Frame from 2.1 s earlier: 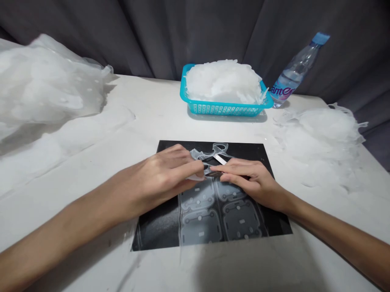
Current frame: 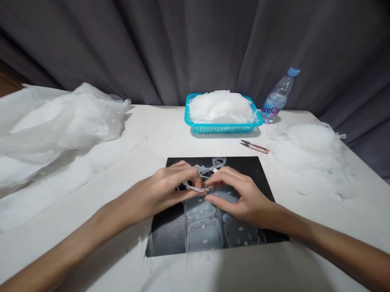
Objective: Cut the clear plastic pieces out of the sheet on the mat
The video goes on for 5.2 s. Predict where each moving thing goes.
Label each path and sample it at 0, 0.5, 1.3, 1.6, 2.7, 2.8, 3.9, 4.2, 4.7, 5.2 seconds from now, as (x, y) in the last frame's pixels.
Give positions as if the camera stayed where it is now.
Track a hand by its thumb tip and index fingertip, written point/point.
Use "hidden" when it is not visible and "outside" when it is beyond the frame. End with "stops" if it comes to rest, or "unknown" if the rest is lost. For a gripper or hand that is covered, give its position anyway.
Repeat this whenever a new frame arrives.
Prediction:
clear square plastic piece: (197, 186) (198, 186) (205, 175) (208, 173) (200, 183) (200, 181) (198, 197) (204, 196) (194, 183) (197, 187)
left hand: (199, 191)/(201, 192) (201, 190)/(204, 191) (204, 191)/(189, 187) (205, 187)/(194, 187) (197, 167)/(188, 188) (200, 171)/(194, 186) (205, 189)/(192, 170) (205, 198)/(206, 202) (197, 174)/(190, 176) (209, 189)/(201, 182)
right hand: (210, 196)/(207, 188) (211, 193)/(211, 197) (211, 186)/(207, 179) (211, 187)/(214, 185) (209, 189)/(208, 192) (207, 193)/(207, 197) (202, 182)/(204, 186) (213, 174)/(214, 176) (210, 172)/(210, 165) (212, 180)/(212, 180)

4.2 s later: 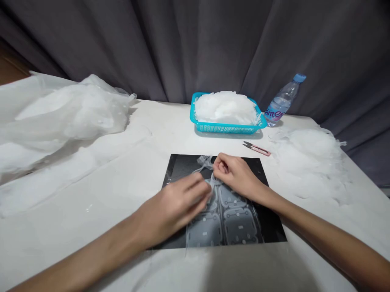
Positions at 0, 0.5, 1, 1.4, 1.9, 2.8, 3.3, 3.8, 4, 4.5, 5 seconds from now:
clear square plastic piece: (205, 193) (197, 180) (199, 183) (199, 185) (201, 189) (203, 186) (200, 184) (200, 185) (199, 186) (201, 185) (205, 186)
left hand: (207, 195)/(207, 199) (200, 171)/(193, 172) (211, 186)/(203, 179) (213, 186)/(206, 184) (215, 189)/(212, 189) (206, 192)/(211, 187) (205, 190)/(211, 184) (207, 190)/(213, 186) (206, 191)/(211, 186) (205, 191)/(213, 184) (208, 188)/(208, 187)
right hand: (215, 173)/(216, 175) (212, 170)/(212, 163) (214, 178)/(214, 178) (214, 183)/(214, 185) (216, 182)/(217, 186) (218, 192)/(216, 190) (220, 187)/(218, 186) (222, 188)/(216, 186) (222, 189)/(213, 190) (222, 190)/(218, 189) (222, 188)/(219, 188)

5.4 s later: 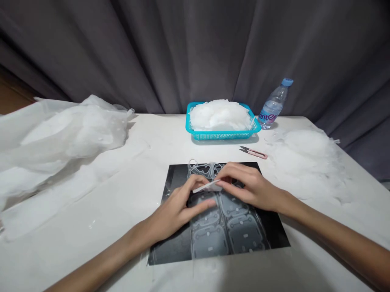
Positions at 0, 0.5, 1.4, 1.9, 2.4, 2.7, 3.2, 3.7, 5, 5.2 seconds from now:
flat white craft knife: (236, 190) (236, 190) (236, 190) (236, 190) (233, 181) (250, 167) (269, 187) (264, 193) (270, 195) (274, 189)
clear square plastic piece: (207, 187) (221, 164) (247, 90) hidden hidden hidden hidden hidden hidden hidden
left hand: (212, 203)/(209, 187) (203, 201)/(211, 180) (213, 229)/(222, 192) (215, 229)/(222, 193) (226, 210)/(228, 193) (227, 212)/(232, 189) (229, 206)/(229, 186) stops
right hand: (220, 186)/(217, 186) (229, 156)/(227, 157) (252, 86)/(252, 89) (247, 99)/(247, 105) (230, 192)/(238, 186) (246, 180)/(253, 177) (241, 194)/(237, 195) (238, 198)/(234, 197) (247, 198)/(241, 201) (248, 198)/(244, 199)

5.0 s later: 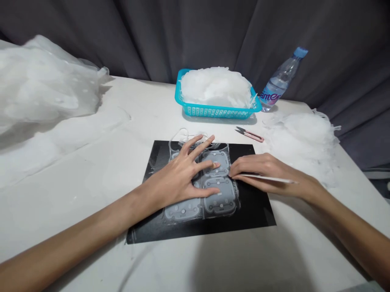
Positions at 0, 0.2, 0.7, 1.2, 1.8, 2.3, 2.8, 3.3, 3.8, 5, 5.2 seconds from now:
flat white craft knife: (265, 178) (271, 172) (259, 178) (272, 170) (255, 184) (255, 181) (259, 180) (257, 180) (259, 179) (267, 175) (268, 175)
right hand: (237, 181)/(230, 184) (239, 181)/(234, 182) (233, 182)/(226, 184) (240, 176)/(234, 178) (230, 186)/(223, 186) (228, 185)/(221, 184) (233, 182)/(226, 184) (230, 184)/(225, 184) (231, 182)/(226, 182) (240, 180)/(233, 180) (240, 179)/(233, 180)

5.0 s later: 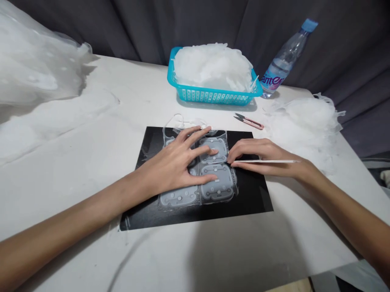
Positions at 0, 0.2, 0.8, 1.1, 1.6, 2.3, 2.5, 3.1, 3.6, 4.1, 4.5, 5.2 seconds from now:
flat white craft knife: (265, 161) (266, 162) (265, 160) (269, 156) (259, 165) (253, 153) (263, 129) (253, 182) (214, 139) (210, 139) (224, 143) (230, 148)
clear square plastic piece: (213, 150) (213, 150) (213, 150) (213, 150) (213, 150) (211, 146) (222, 127) (201, 153) (196, 153) (203, 160) (193, 148) (194, 161)
right hand: (237, 167)/(229, 167) (237, 166)/(230, 167) (236, 165)/(230, 167) (239, 163)/(234, 166) (232, 170)/(227, 170) (226, 143)/(218, 146) (238, 120)/(236, 132) (217, 176)/(200, 172) (193, 138)/(197, 145) (208, 126)/(208, 132) (211, 140)/(203, 136) (209, 149)/(204, 148)

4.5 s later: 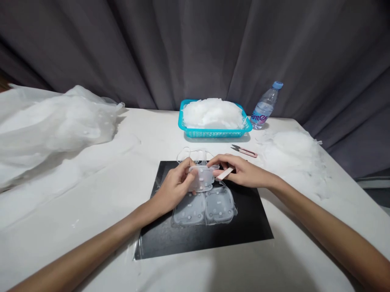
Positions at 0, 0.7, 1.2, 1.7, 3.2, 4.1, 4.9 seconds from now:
flat white craft knife: (226, 173) (231, 177) (239, 165) (237, 186) (233, 191) (233, 206) (248, 154)
clear square plastic piece: (201, 178) (202, 189) (211, 190) (206, 185) (200, 181) (200, 185) (235, 142)
left hand: (202, 170)/(196, 178) (209, 188)/(210, 189) (211, 184)/(212, 181) (208, 185)/(209, 180) (206, 170)/(205, 170) (208, 171)/(206, 175) (193, 192)/(196, 179)
right hand: (215, 172)/(209, 167) (214, 179)/(210, 178) (224, 162)/(218, 158) (218, 184)/(219, 181) (216, 184)/(207, 177) (217, 192)/(208, 188) (242, 140)/(245, 141)

